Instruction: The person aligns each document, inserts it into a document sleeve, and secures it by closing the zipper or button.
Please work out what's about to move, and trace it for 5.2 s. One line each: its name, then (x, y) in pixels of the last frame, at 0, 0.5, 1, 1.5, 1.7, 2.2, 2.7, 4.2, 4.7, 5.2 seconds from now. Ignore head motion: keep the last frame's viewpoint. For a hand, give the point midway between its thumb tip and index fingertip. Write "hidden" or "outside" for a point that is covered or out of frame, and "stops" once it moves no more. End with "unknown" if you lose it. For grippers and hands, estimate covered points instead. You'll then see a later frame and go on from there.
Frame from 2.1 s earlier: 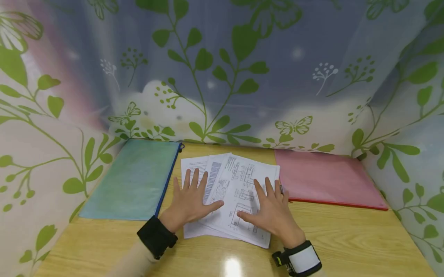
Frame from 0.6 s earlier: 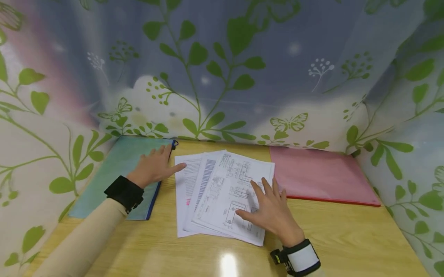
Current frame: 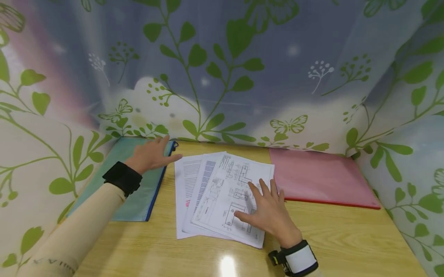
light blue mesh zipper document sleeve: (128, 177) (128, 177) (128, 177) (128, 177) (127, 177) (127, 177) (127, 178) (123, 190) (123, 203) (131, 218)
left hand: (177, 146) (174, 139) (174, 136) (177, 139) (177, 139) (175, 142) (175, 143) (174, 148) (173, 153) (178, 159)

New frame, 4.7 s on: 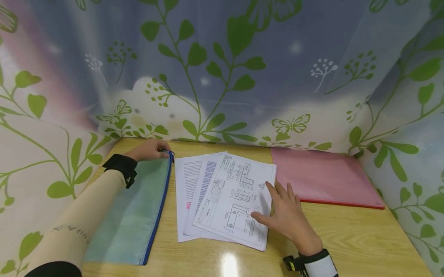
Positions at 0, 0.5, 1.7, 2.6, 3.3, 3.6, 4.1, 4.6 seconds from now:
light blue mesh zipper document sleeve: (122, 206) (131, 222) (152, 231) (169, 229) (175, 230) (178, 230) stops
left hand: (173, 154) (178, 161) (197, 170) (209, 171) (212, 171) stops
right hand: (257, 195) (260, 196) (257, 196) (252, 196) (240, 185) (234, 181) (224, 171) (215, 167)

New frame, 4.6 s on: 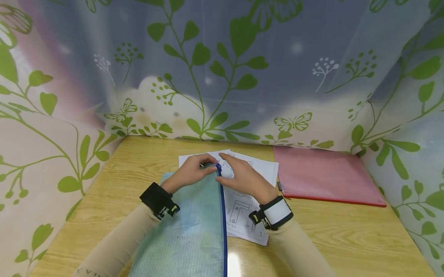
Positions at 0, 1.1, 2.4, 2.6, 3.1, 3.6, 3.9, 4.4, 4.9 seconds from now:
right hand: (218, 164) (218, 168) (221, 168) (221, 169) (222, 172) (223, 179) (223, 181) (222, 184) (222, 189)

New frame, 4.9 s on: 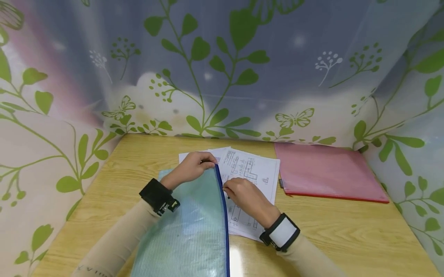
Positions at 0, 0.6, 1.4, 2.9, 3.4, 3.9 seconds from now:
right hand: (223, 187) (226, 189) (229, 199) (228, 208) (228, 215) (229, 217)

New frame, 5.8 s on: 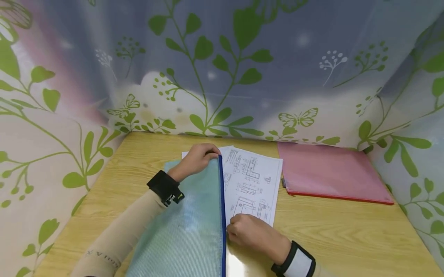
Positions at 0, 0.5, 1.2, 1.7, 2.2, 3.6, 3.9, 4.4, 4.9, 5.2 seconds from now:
left hand: (219, 155) (217, 154) (217, 153) (216, 152) (216, 151) (218, 149) (216, 148) stops
right hand: (229, 231) (230, 238) (232, 241) (231, 247) (233, 248) (234, 260) (231, 264) (228, 275) outside (229, 265)

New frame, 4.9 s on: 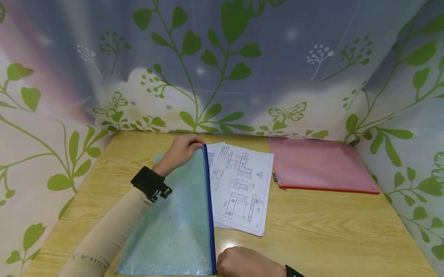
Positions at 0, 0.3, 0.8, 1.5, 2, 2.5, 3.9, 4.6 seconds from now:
left hand: (205, 144) (204, 145) (201, 145) (201, 145) (201, 145) (201, 146) (190, 130) (152, 140)
right hand: outside (222, 260) (222, 211) (231, 150) (229, 151) (218, 172) (214, 197) (211, 194)

